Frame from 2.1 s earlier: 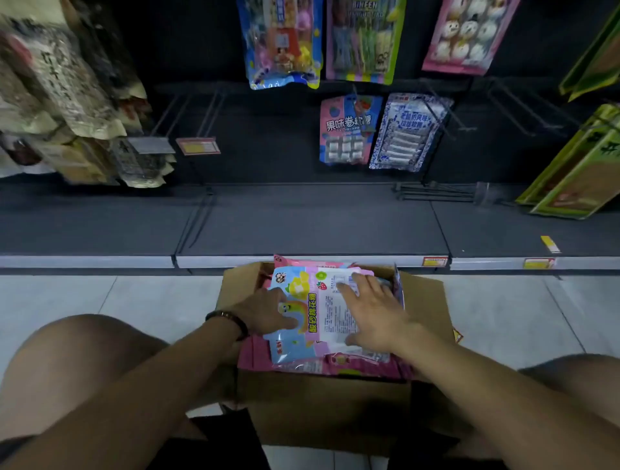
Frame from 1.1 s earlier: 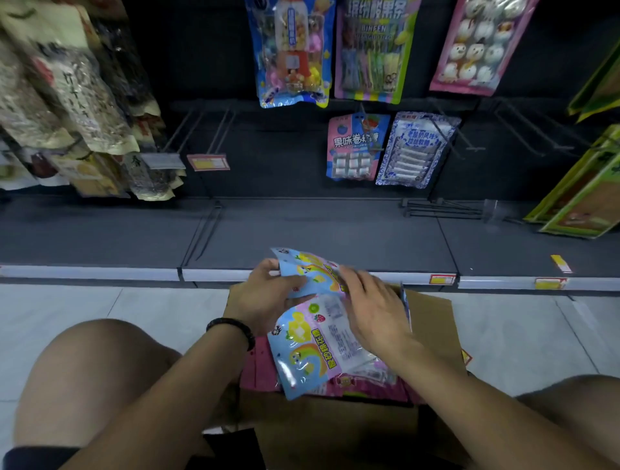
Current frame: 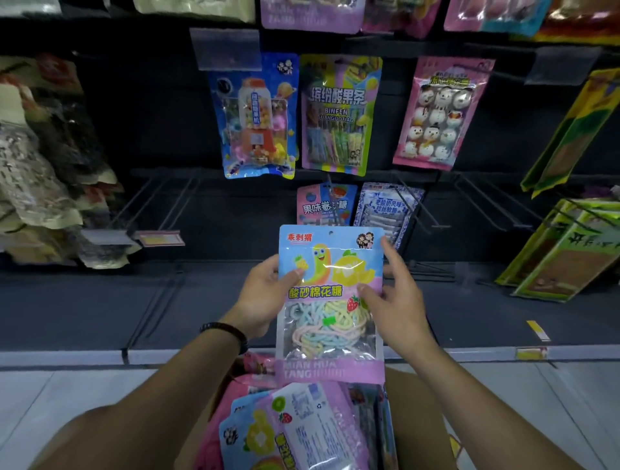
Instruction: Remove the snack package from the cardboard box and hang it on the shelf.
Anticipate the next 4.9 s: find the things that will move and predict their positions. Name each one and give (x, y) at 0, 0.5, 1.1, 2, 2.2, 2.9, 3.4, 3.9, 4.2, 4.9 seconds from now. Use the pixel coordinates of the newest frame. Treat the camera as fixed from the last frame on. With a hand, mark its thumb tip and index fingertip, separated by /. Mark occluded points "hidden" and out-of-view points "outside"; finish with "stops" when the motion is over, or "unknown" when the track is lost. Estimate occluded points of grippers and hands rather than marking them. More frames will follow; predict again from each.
blue and pink marshmallow rope bag: (329, 303) (327, 241) outside outside outside stops
blue and pink marshmallow rope bag: (291, 431) (291, 431) (291, 431) (291, 431) (291, 431) (291, 431) (292, 435) (294, 436) (288, 414) (304, 339)
left hand: (299, 270)/(303, 262) (295, 184)/(281, 145) outside outside outside (263, 275)/(265, 275) (235, 448)/(234, 420) (242, 426)/(222, 432) (235, 417)/(217, 426) (257, 324)/(227, 320)
right hand: (360, 285)/(384, 237) (358, 222)/(392, 153) outside outside outside (309, 206)/(311, 187) outside/(288, 409) outside/(291, 406) (321, 439)/(303, 400) (331, 340)/(327, 331)

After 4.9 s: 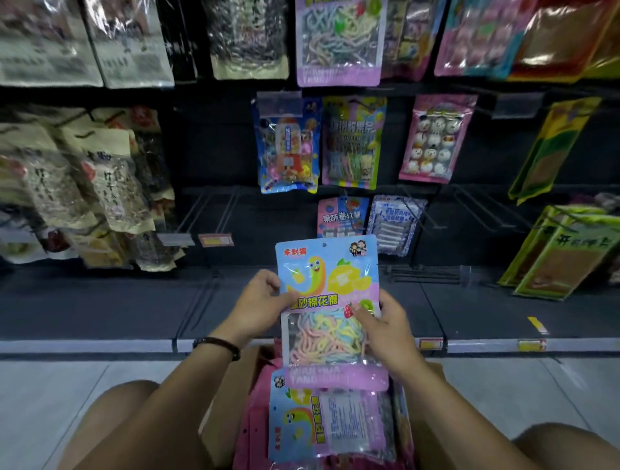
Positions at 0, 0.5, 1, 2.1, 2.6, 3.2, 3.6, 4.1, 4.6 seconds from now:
blue and pink marshmallow rope bag: (331, 315) (349, 180) outside (348, 13) outside (332, 62) stops
blue and pink marshmallow rope bag: (327, 419) (327, 419) (327, 419) (327, 419) (327, 419) (327, 419) (327, 419) (313, 403) (309, 407)
left hand: (300, 294)/(278, 292) (312, 153)/(308, 137) outside (331, 2)/outside (313, 24)/outside (291, 347)/(286, 345) (283, 429)/(279, 417) (283, 423)/(283, 408) (288, 426)/(285, 412)
right hand: (355, 305)/(352, 298) (369, 181)/(398, 107) outside outside (352, 17)/outside (319, 338)/(318, 310) (330, 447)/(322, 385) (341, 447)/(323, 399) (336, 431)/(322, 397)

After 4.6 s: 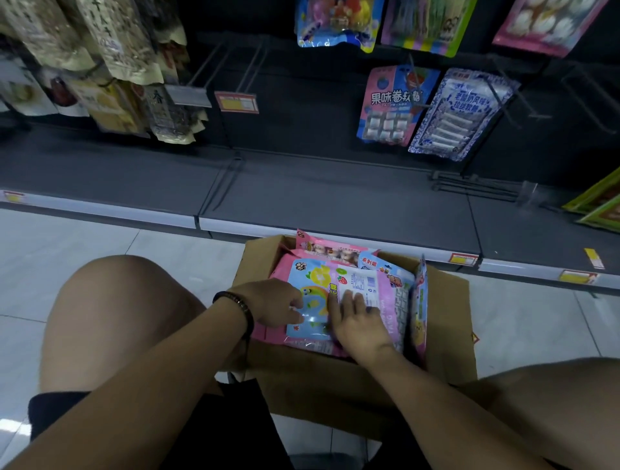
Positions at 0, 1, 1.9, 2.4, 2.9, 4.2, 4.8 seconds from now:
blue and pink marshmallow rope bag: (339, 305) (419, 98) outside outside outside hidden hidden
blue and pink marshmallow rope bag: hidden (359, 285) hidden hidden hidden (341, 304) (341, 290)
left hand: (305, 313)/(303, 300) (352, 100)/(363, 84) unknown
right hand: (350, 324)/(341, 293) (475, 93)/(518, 37) unknown

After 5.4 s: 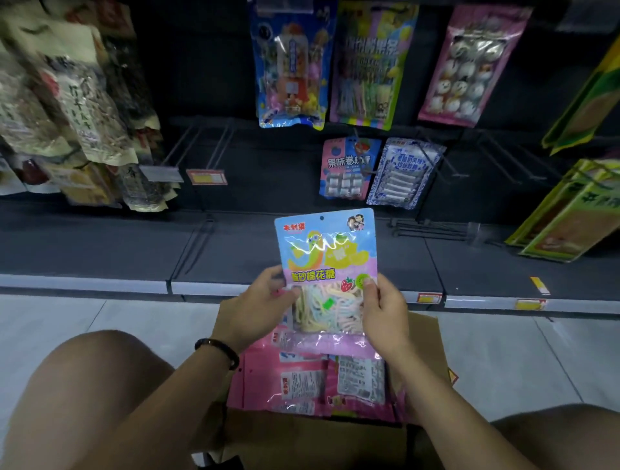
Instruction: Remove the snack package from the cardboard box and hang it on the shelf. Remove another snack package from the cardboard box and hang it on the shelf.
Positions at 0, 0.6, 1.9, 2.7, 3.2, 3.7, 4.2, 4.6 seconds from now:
blue and pink marshmallow rope bag: (327, 284) (352, 196) outside outside stops
blue and pink blind-box candy pack: (395, 350) (395, 350) (395, 350) (395, 350) (395, 350) (393, 343) (380, 302) (375, 287)
left hand: (300, 288)/(290, 273) (312, 200)/(285, 127) outside (368, 61)/(378, 37) (357, 341)/(357, 334) (358, 366)/(353, 351) (358, 327)/(347, 309) (355, 294)/(357, 286)
right hand: (368, 278)/(363, 298) (378, 202)/(404, 128) outside (449, 10)/outside (397, 334)/(399, 339) (387, 376)/(398, 364) (395, 330)/(395, 323) (401, 318)/(400, 307)

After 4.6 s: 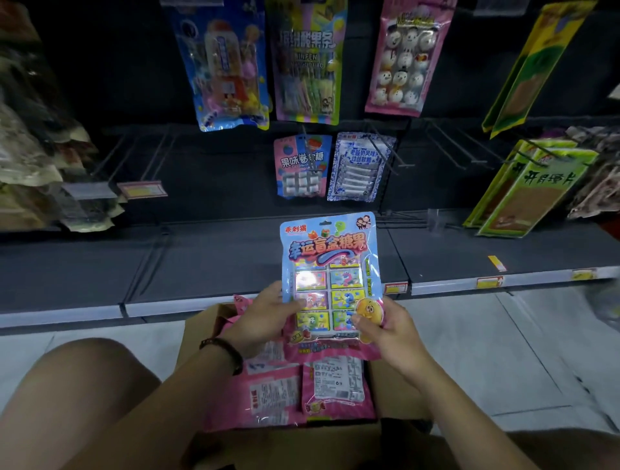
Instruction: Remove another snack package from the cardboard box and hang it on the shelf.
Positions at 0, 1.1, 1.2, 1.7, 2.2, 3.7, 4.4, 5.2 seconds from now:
blue and pink blind-box candy pack: (330, 288) outside outside outside outside outside outside outside
left hand: (308, 298)/(311, 290) outside outside outside outside outside (301, 210)/(296, 202) (284, 375)/(276, 363)
right hand: (357, 317)/(355, 306) outside outside outside outside outside (362, 144)/(361, 134) (297, 372)/(340, 334)

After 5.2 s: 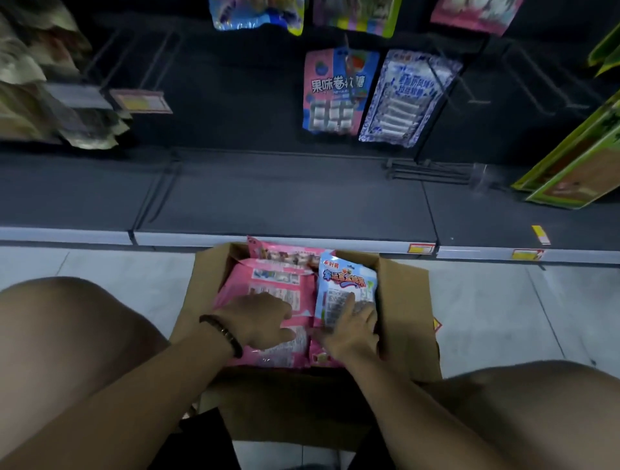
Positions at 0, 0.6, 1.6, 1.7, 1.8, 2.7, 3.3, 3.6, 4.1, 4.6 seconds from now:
blue and pink blind-box candy pack: hidden (370, 296) (337, 242) (345, 239) (352, 227) hidden hidden hidden hidden hidden
left hand: (295, 333)/(287, 317) (301, 333)/(289, 317) (310, 252)/(312, 224) (312, 246)/(313, 216) (318, 232)/(317, 204) unknown
right hand: (307, 326)/(356, 293) (355, 326)/(382, 298) (369, 261)/(378, 228) (376, 254)/(409, 201) (380, 245)/(422, 177) unknown

